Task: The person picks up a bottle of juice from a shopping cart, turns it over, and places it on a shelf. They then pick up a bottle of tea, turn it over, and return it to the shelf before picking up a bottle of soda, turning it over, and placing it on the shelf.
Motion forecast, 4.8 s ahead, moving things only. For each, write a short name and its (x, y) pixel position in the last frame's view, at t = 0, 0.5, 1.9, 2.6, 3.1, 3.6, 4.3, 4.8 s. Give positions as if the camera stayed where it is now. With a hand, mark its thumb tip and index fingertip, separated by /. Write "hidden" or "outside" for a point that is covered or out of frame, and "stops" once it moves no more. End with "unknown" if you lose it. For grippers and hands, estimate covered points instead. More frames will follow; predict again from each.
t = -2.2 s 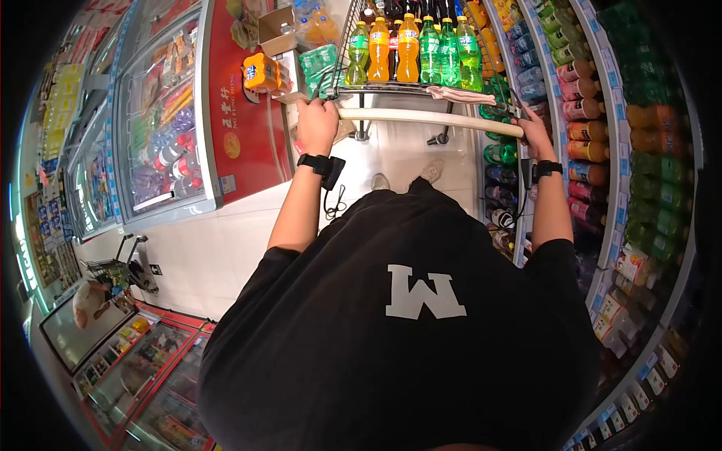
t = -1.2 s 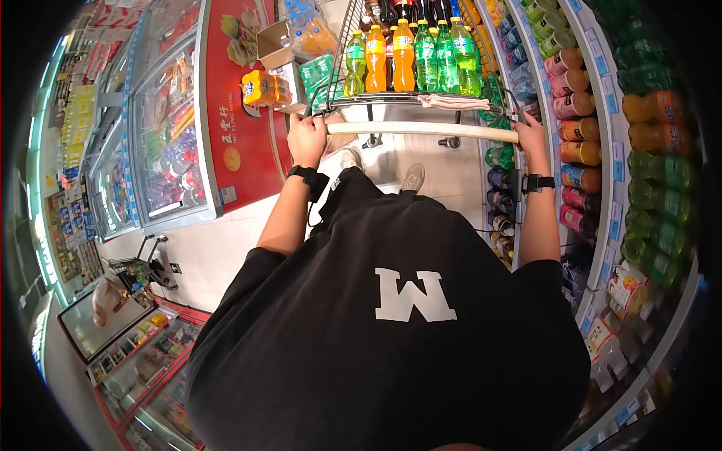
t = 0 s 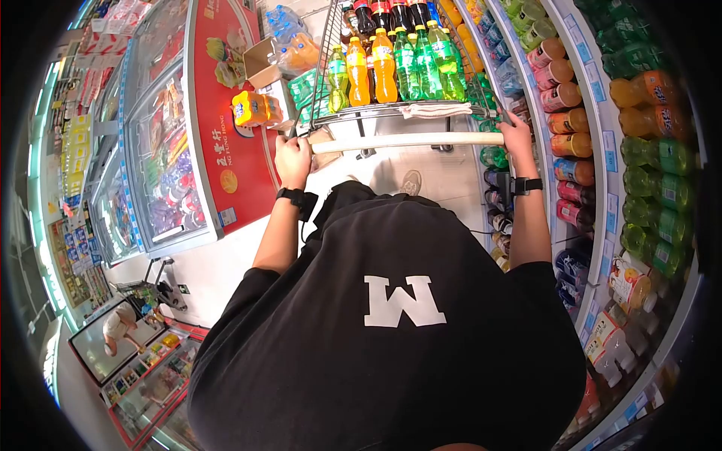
green Fanta bottle: (446, 62) (446, 62) (444, 68) (470, 14) (567, 51) (619, 102) (601, 71) (601, 71)
left hand: (301, 138)/(301, 142) (307, 107)/(305, 106) (442, 59)/(433, 60) (461, 16)/outside (566, 94)/(561, 35) (615, 155)/(613, 108) (610, 144)/(610, 110) (610, 147)/(608, 99)
right hand: (500, 124)/(498, 109) (501, 107)/(509, 97) (442, 67)/(446, 67) (468, 9)/(472, 4) (585, 83)/(590, 58) (634, 174)/(628, 134) (621, 148)/(613, 107) (620, 152)/(620, 108)

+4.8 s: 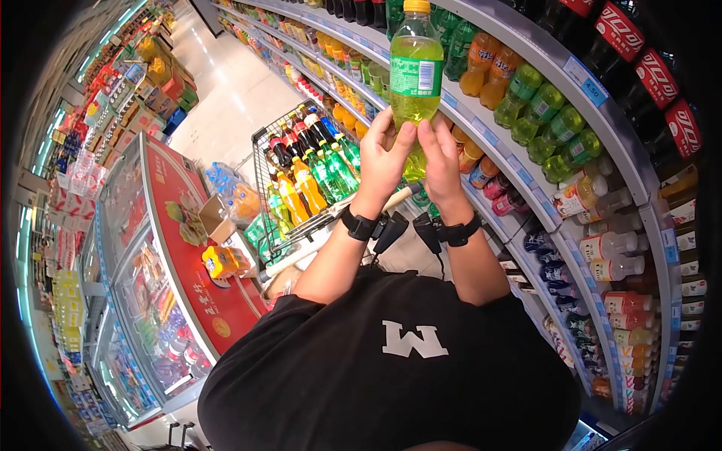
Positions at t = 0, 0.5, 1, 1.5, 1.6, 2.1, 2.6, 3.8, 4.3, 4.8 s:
green Fanta bottle: (415, 88) (420, 88) (424, 94) (428, 94) (432, 96) (502, 130) (548, 156) (556, 144) (573, 164) (572, 164)
left hand: (416, 126)/(408, 102) (399, 117)/(401, 106) (408, 117)/(400, 105) (414, 116)/(422, 109) (426, 125)/(427, 115) (490, 162)/(487, 136) (525, 167)/(536, 139) (533, 163)/(536, 143) (547, 179)/(554, 162) (548, 180)/(552, 162)
right hand: (424, 122)/(415, 99) (423, 122)/(412, 101) (425, 120)/(423, 99) (438, 123)/(428, 99) (442, 125)/(435, 99) (494, 162)/(506, 135) (537, 177)/(555, 153) (544, 160)/(565, 159) (558, 173)/(584, 177) (559, 177)/(582, 179)

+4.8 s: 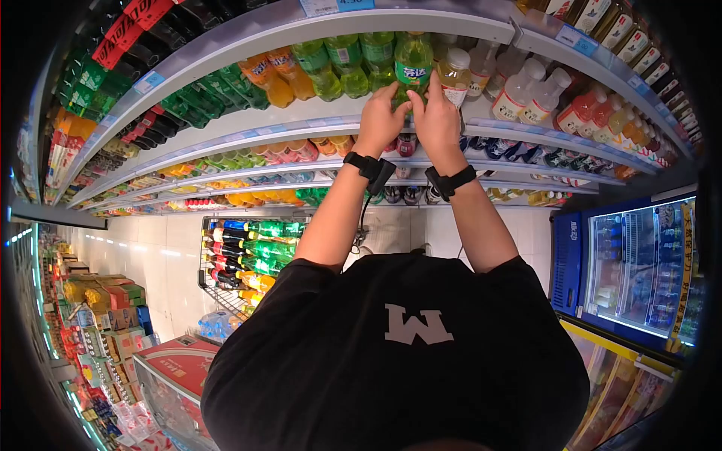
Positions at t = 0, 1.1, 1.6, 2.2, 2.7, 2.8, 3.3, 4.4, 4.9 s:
green Fanta bottle: (263, 319) (263, 319) (263, 319) (263, 319) (265, 317) (262, 319) (267, 315) (226, 320) (181, 306)
left hand: (409, 104)/(397, 85) (351, 150)/(349, 145) (283, 260)/(284, 255) (239, 322)/(241, 320) (269, 327)/(272, 325) (268, 325)/(272, 324) (269, 316)/(277, 318) (233, 326)/(237, 323) (204, 319)/(194, 314)
right hand: (414, 93)/(435, 71) (426, 146)/(427, 132) (331, 201)/(325, 196) (249, 265)/(245, 257) (253, 316)/(257, 316) (262, 316)/(265, 317) (274, 319)/(274, 320) (231, 325)/(230, 325) (195, 317)/(187, 312)

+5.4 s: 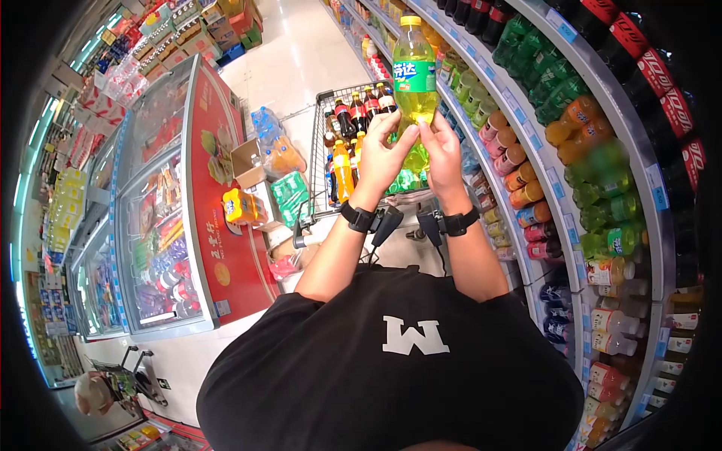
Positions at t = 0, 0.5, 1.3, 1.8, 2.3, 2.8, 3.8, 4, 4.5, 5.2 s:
green Fanta bottle: (414, 90) (426, 87) (425, 90) (424, 97) (430, 100) (473, 108) (543, 148) (553, 153) (567, 167) (598, 201)
left hand: (416, 132)/(408, 110) (416, 124)/(414, 106) (413, 119)/(407, 101) (412, 117)/(412, 106) (415, 114)/(420, 106) (453, 120)/(449, 104) (520, 158)/(515, 137) (537, 171)/(534, 149) (547, 171)/(551, 162) (573, 205)/(592, 187)
right hand: (422, 122)/(415, 104) (433, 117)/(418, 103) (438, 111)/(433, 89) (438, 113)/(432, 94) (438, 116)/(440, 95) (474, 125)/(472, 106) (540, 167)/(540, 144) (545, 171)/(552, 150) (556, 175)/(563, 166) (577, 209)/(596, 208)

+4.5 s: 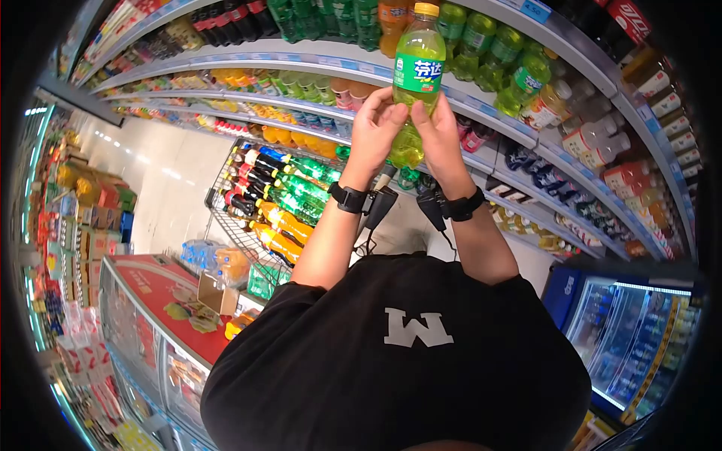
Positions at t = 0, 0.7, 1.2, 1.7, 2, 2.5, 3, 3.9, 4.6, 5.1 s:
green Fanta bottle: (417, 83) (467, 77) (466, 63) (467, 64) (475, 67) (480, 70) (485, 72) (509, 59) stops
left hand: (403, 105)/(402, 89) (459, 100)/(461, 65) (470, 80)/(468, 59) (468, 80)/(463, 62) (478, 91)/(473, 71) (483, 95)/(478, 73) (488, 99)/(483, 73) (282, 240)/(274, 240) (291, 312)/(289, 314) (268, 306)/(269, 306)
right hand: (415, 102)/(415, 82) (466, 100)/(482, 79) (482, 81)/(491, 63) (476, 77)/(491, 69) (485, 80)/(503, 71) (504, 98)/(516, 89) (514, 104)/(534, 101) (354, 171)/(351, 168) (349, 186)/(345, 184) (322, 177)/(319, 177)

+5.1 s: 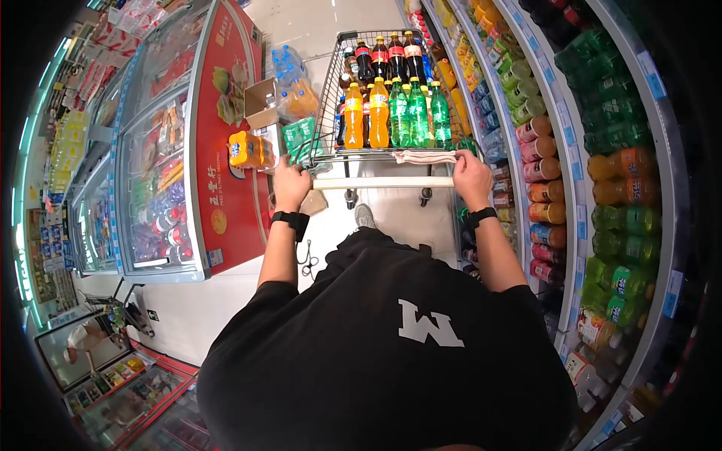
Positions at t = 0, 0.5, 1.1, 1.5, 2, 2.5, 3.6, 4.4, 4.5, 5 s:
metal shopping cart: (389, 110) (379, 81) (379, 56) (379, 50) (368, 41) stops
orange Fanta bottle: (353, 116) (353, 116) (353, 116) (353, 116) (353, 116) (343, 58) outside outside outside outside
left hand: (302, 171)/(301, 170) (307, 135)/(309, 133) (307, 103)/(309, 103) (305, 92)/(307, 91) (322, 31)/(322, 32) (337, 58)/(340, 62) outside outside outside outside
right hand: (463, 158)/(461, 155) (464, 112)/(461, 111) (456, 75)/(454, 74) (448, 64)/(447, 64) (422, 20)/(424, 18) (347, 49)/(345, 48) outside outside outside outside

